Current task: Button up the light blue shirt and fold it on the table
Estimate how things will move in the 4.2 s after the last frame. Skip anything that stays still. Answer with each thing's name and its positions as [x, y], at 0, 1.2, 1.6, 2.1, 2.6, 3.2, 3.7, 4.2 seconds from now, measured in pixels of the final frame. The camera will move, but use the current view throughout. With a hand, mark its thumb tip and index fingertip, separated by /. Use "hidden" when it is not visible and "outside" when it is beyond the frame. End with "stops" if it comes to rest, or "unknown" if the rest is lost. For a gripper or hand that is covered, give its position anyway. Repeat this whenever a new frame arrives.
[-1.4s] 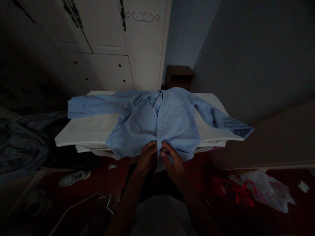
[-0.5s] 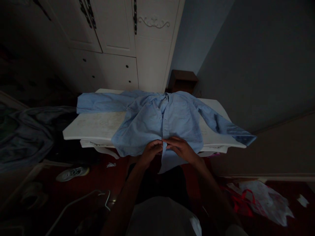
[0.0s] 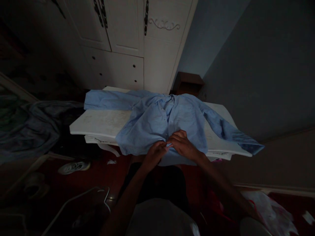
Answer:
left hand: [168, 147]/[167, 147] [164, 149]/[169, 144] [167, 150]/[171, 147] [166, 149]/[171, 144] [166, 148]/[170, 145] [168, 148]/[171, 143] [167, 150]/[173, 146] [168, 148]/[172, 148]
right hand: [167, 146]/[166, 144] [172, 145]/[169, 145] [175, 145]/[170, 148] [174, 145]/[171, 147] [173, 145]/[170, 145] [175, 143]/[172, 143] stops

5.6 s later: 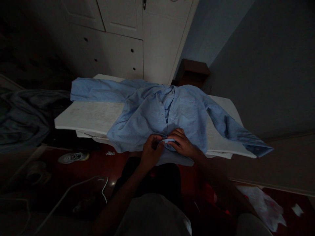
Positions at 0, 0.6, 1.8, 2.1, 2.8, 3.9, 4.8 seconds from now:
left hand: [163, 142]/[162, 140] [165, 146]/[166, 143] [166, 150]/[168, 143] [165, 148]/[167, 143] [162, 146]/[165, 144] [164, 149]/[167, 149] [161, 153]/[162, 152]
right hand: [167, 144]/[166, 141] [169, 149]/[168, 147] [170, 146]/[166, 144] [168, 145]/[165, 143] [167, 145]/[165, 143] [170, 142]/[167, 144] [165, 150]/[163, 150]

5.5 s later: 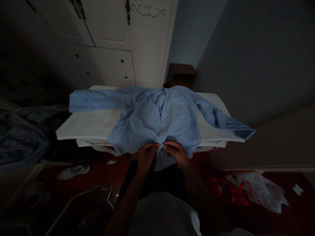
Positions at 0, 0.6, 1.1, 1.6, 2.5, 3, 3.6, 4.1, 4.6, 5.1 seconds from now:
light blue shirt: [159, 123] [159, 123] [159, 123] [160, 124] [157, 128] [157, 129] [160, 124] [160, 124] [161, 122] [162, 121]
right hand: [163, 146]/[162, 148] [168, 147]/[168, 149] [191, 150]/[193, 149] [194, 151]/[193, 150] [199, 153]/[199, 154] [196, 164]/[196, 160] [198, 157]/[200, 154] [176, 134]/[168, 129] [167, 132]/[162, 133] [166, 133]/[164, 134]

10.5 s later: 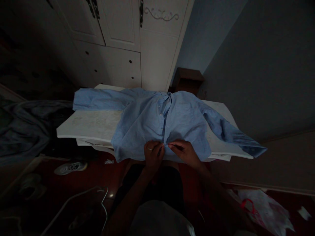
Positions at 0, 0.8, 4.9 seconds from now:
right hand: [169, 145]/[167, 145] [166, 144]/[165, 146] [174, 133]/[164, 125]

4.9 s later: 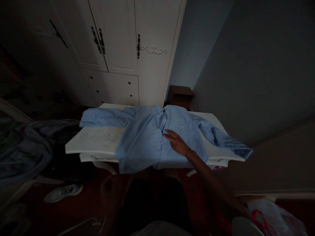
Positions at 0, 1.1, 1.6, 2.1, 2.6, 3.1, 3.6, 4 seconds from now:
right hand: [173, 142]/[163, 135] [167, 143]/[163, 144] stops

